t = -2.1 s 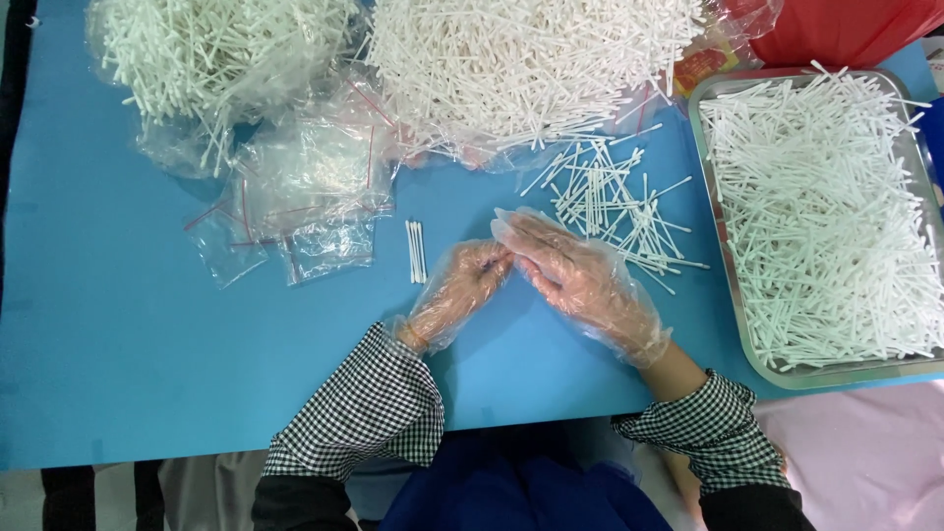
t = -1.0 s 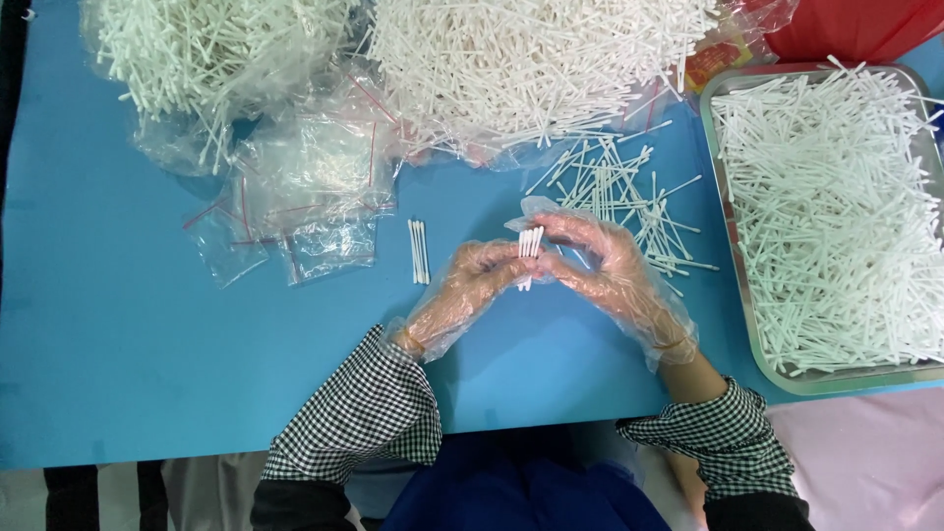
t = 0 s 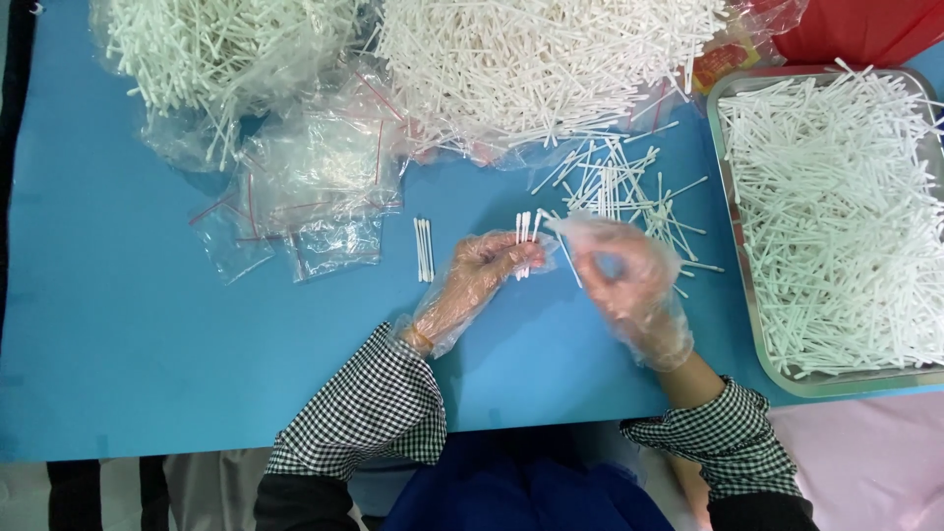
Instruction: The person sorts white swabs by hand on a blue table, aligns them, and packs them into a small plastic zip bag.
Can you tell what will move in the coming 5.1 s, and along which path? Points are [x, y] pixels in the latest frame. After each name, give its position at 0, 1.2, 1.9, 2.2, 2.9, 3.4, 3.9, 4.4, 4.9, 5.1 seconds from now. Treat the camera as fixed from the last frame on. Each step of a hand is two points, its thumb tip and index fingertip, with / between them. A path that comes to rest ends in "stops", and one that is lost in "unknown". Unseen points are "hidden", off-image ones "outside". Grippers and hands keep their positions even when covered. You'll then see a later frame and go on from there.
small bunch of white swabs: [525, 245] [530, 250] [486, 314] [443, 287] [421, 254] [413, 257] hidden hidden hidden hidden
left hand: [540, 247]/[545, 244] [542, 261]/[534, 269] [501, 318]/[494, 347] [447, 310]/[437, 288] [420, 292]/[401, 230] [415, 288]/[399, 235] [486, 275]/[467, 235] [587, 241]/[570, 193] stops
right hand: [568, 244]/[575, 234] [528, 253]/[524, 236] [483, 298]/[478, 276] [436, 269]/[436, 249] [447, 228]/[419, 197] [432, 261]/[401, 213] [485, 255]/[473, 224] [597, 194]/[636, 188] [588, 195]/[615, 203] [592, 188]/[614, 195]

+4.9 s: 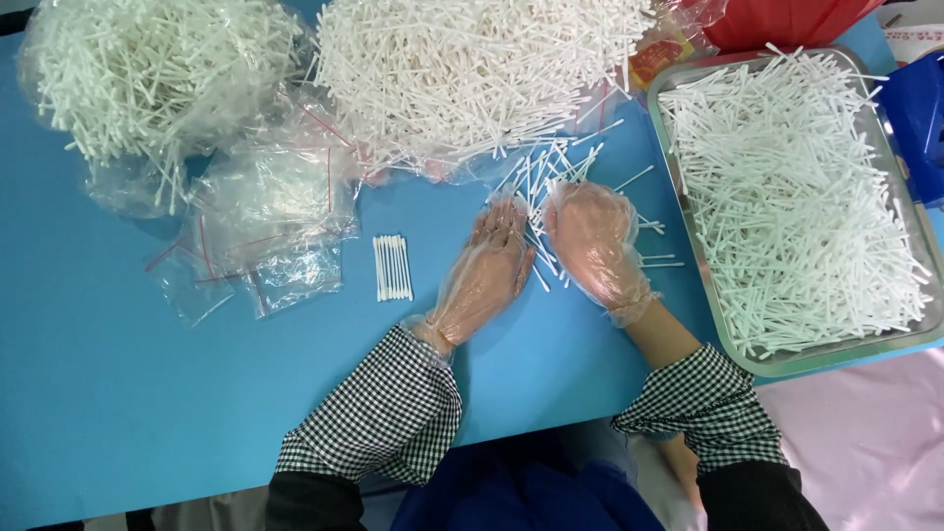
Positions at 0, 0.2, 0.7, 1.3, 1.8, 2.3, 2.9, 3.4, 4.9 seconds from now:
small bunch of white swabs: hidden hidden [535, 200] [493, 231] [456, 232] [481, 257] [483, 280] stops
left hand: [536, 251]/[523, 207] [534, 252]/[522, 208] [527, 248]/[518, 209] [509, 247]/[510, 258] [486, 231]/[495, 239] [507, 265]/[517, 258] [501, 279]/[504, 291] [497, 277]/[488, 287] [506, 282]/[519, 303]
right hand: [539, 205]/[567, 209] [539, 199]/[563, 203] [530, 209]/[524, 211] [489, 237]/[484, 222] [479, 313]/[487, 280] [524, 244]/[512, 222] [490, 289]/[467, 261] [482, 281]/[465, 262] [515, 251]/[518, 201]

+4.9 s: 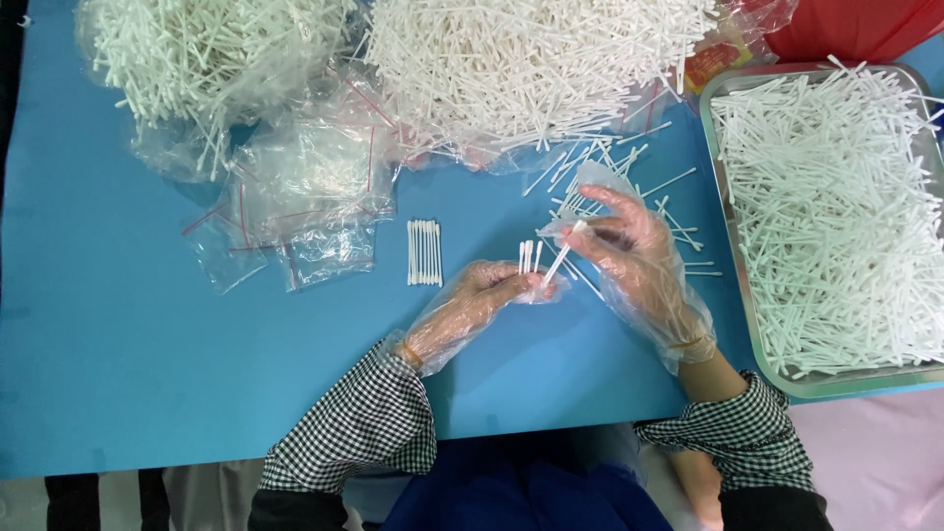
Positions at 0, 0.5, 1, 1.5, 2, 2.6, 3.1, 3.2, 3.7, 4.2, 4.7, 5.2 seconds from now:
small bunch of white swabs: [528, 267] [527, 268] [527, 259] [531, 263] [515, 267] [528, 290] [448, 283] [438, 273] [420, 265] [406, 290] [410, 252] hidden
left hand: [557, 273]/[566, 295] [554, 270]/[561, 291] [552, 263]/[560, 283] [555, 263]/[560, 287] [534, 272]/[527, 276] [560, 303]/[558, 304] [430, 295]/[429, 240] [395, 273]/[390, 233] [390, 255]/[383, 238] [393, 257]/[385, 233] [377, 242]/[366, 220] [372, 246]/[365, 220]
right hand: [565, 243]/[571, 192] [538, 261]/[543, 239] [573, 222]/[582, 207] [551, 257]/[538, 207] [523, 274]/[511, 256] [530, 285]/[509, 262] [444, 335]/[424, 330] [430, 329]/[413, 321] [422, 319]/[407, 308] [415, 341]/[400, 336] [416, 299]/[398, 293] [400, 293]/[383, 285]

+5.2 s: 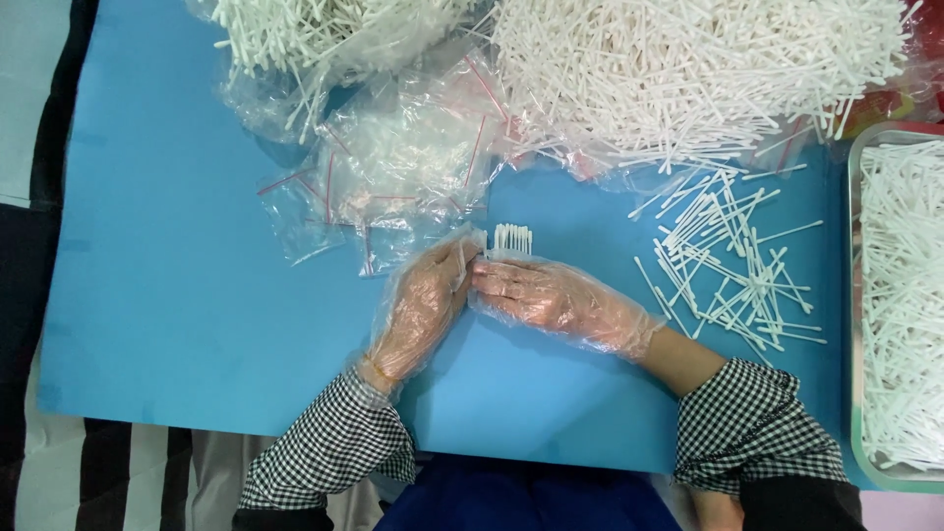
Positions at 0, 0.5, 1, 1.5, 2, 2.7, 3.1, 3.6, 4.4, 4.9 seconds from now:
left hand: [477, 256]/[473, 226] [491, 260]/[488, 230] [548, 300]/[512, 240] [527, 294]/[509, 254] [524, 308]/[504, 249] [513, 307]/[501, 253] [508, 296]/[488, 290] [500, 292]/[486, 295] [495, 295]/[481, 260] [518, 300]/[513, 248]
right hand: [494, 310]/[476, 297] [540, 305]/[501, 285] [541, 257]/[517, 234] [551, 255]/[525, 241] [562, 279]/[542, 261] [535, 279]/[551, 267] [554, 257]/[551, 249] [542, 231]/[542, 228] [554, 267]/[542, 249] [528, 284]/[521, 246]

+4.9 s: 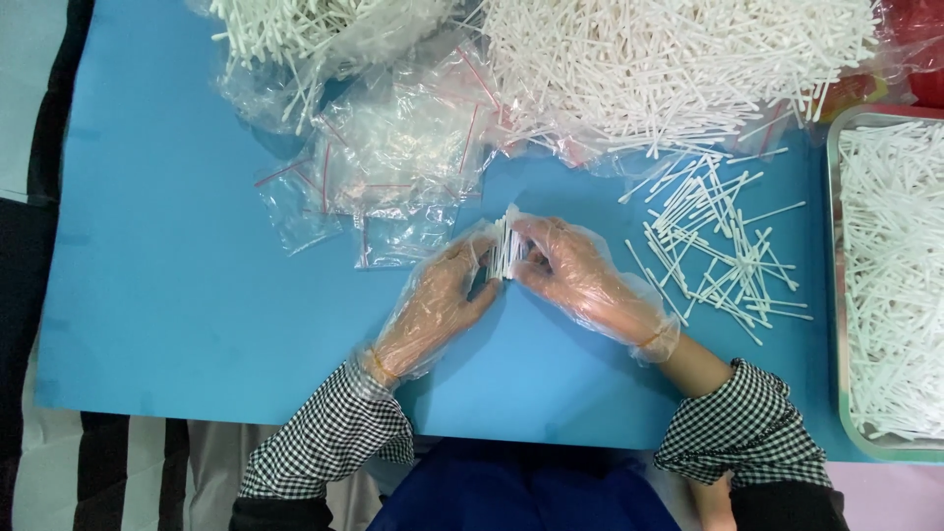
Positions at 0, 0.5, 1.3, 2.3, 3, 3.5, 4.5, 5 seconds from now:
small bunch of white swabs: hidden hidden hidden hidden [733, 228] [698, 248] [654, 243] [686, 307]
left hand: [512, 278]/[507, 229] [493, 322]/[492, 237] [547, 307]/[540, 262] [669, 245]/[693, 222] [729, 246]/[737, 203] [729, 268]/[738, 253] [687, 249]/[686, 239] [713, 308]/[732, 296]
right hand: [522, 268]/[514, 232] [537, 262]/[514, 199] [574, 276]/[558, 241] [697, 251]/[686, 226] [729, 235]/[732, 224] [687, 259]/[693, 251] [645, 274]/[654, 242] [708, 251]/[712, 223]

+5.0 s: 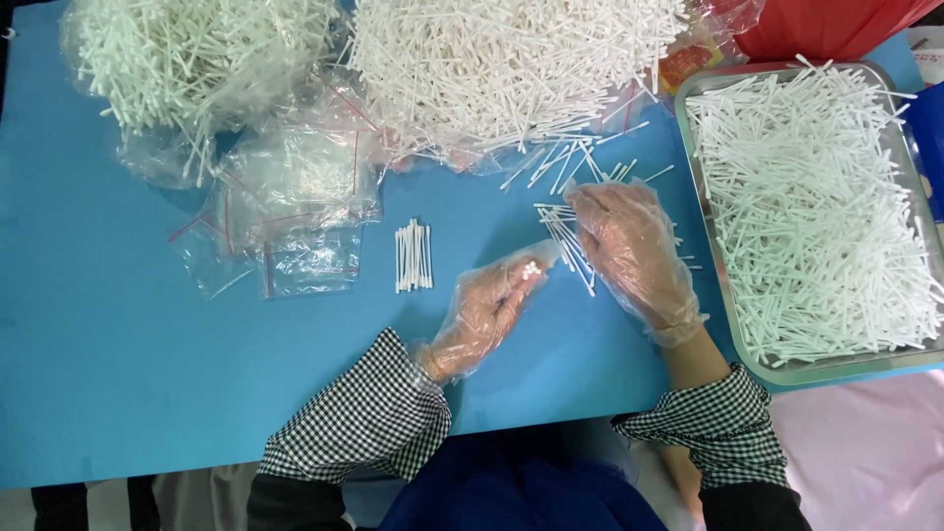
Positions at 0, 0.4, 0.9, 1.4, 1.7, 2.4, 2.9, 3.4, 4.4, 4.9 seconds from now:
small bunch of white swabs: [529, 271] [530, 248] [535, 248] [535, 267] [532, 264] [531, 261] [528, 263] [533, 264] [534, 250] [512, 273]
left hand: [551, 268]/[564, 254] [538, 253]/[549, 253] [538, 259]/[531, 281] [542, 261]/[549, 284] [543, 264]/[548, 278] [552, 259]/[558, 267] [546, 262]/[554, 266] [541, 272]/[550, 276] [537, 250]/[544, 247] [519, 282]/[532, 280]
right hand: [573, 223]/[568, 197] [546, 270]/[532, 220] [524, 253]/[517, 232] [536, 258]/[530, 230] [539, 252]/[529, 228] [545, 243]/[535, 208] [534, 255]/[528, 236] [535, 261]/[533, 246] [529, 259]/[520, 229] [510, 266]/[503, 256]

